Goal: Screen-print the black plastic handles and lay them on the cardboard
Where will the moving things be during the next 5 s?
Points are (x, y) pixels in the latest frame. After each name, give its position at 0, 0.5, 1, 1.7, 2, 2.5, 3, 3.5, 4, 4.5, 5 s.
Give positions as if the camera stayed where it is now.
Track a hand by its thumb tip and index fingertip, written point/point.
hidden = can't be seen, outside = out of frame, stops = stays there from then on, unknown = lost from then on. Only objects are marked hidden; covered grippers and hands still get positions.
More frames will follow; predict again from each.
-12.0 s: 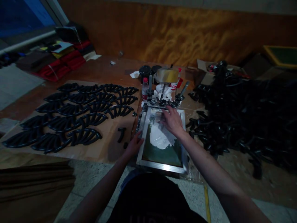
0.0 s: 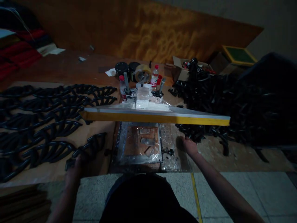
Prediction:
aluminium screen-printing frame: (155, 115) (155, 115) (153, 135) (148, 136) (148, 137) (155, 134) (156, 102) stops
small ink squeegee: hidden hidden (142, 110) (142, 141) (141, 144) (144, 109) stops
black plastic handle: (102, 139) (102, 139) (102, 139) (102, 139) (102, 139) (102, 139) (102, 139) (102, 139) (102, 139) (102, 139) (96, 145)
black plastic handle: (95, 142) (95, 142) (95, 142) (95, 142) (95, 142) (95, 142) (95, 142) (95, 142) (95, 142) (87, 149) (84, 149)
black plastic handle: (88, 147) (88, 147) (88, 147) (88, 147) (88, 147) (88, 147) (88, 147) (88, 147) (88, 147) (80, 156) (76, 155)
black plastic handle: (81, 154) (81, 154) (81, 154) (81, 154) (81, 154) (81, 154) (81, 154) (81, 154) (76, 163) (72, 164) (68, 162)
black plastic handle: hidden (69, 162) (69, 162) (69, 162) (69, 162) (69, 162) (69, 162) (59, 172) (56, 174) (53, 177) (52, 174)
black plastic handle: (187, 136) (146, 135) hidden hidden hidden hidden (144, 135) (99, 140) (98, 135) stops
right hand: (185, 142)/(181, 139) (154, 133)/(155, 132) unknown

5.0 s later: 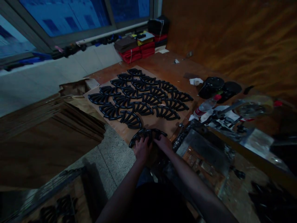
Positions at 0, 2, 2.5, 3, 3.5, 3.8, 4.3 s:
aluminium screen-printing frame: (255, 149) (255, 149) (241, 170) (208, 179) (202, 174) (203, 175) (207, 180)
small ink squeegee: (239, 156) (239, 156) (239, 156) (239, 156) (215, 173) (217, 185) (228, 165)
black plastic handle: (149, 134) hidden hidden (169, 131) stops
black plastic handle: (145, 133) hidden hidden (165, 129) stops
black plastic handle: (141, 135) hidden hidden (161, 127) stops
black plastic handle: (136, 138) hidden hidden (157, 127) stops
black plastic handle: (133, 142) hidden hidden (152, 127) stops
black plastic handle: (160, 133) hidden hidden hidden (159, 148) stops
left hand: (151, 143)/(149, 138) (163, 143)/(163, 138) (194, 140)/(190, 140) (200, 159)/(197, 157) (184, 164)/(181, 154) (185, 164)/(182, 156) (191, 167)/(186, 155)

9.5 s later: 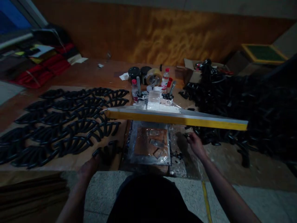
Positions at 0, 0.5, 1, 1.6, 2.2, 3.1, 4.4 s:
aluminium screen-printing frame: (173, 116) (183, 113) (160, 139) (158, 139) (158, 139) (183, 106) (183, 106)
small ink squeegee: hidden hidden (152, 116) (152, 142) (149, 119) hidden hidden
black plastic handle: (113, 147) (113, 147) (113, 147) (113, 147) (113, 147) (113, 147) (107, 149)
black plastic handle: hidden (96, 154) (96, 154) (96, 154) (96, 154) (96, 154) (91, 159)
black plastic handle: (188, 136) (148, 136) hidden hidden hidden (122, 149) (110, 149)
right hand: (187, 139)/(185, 135) (151, 139)/(147, 136) unknown

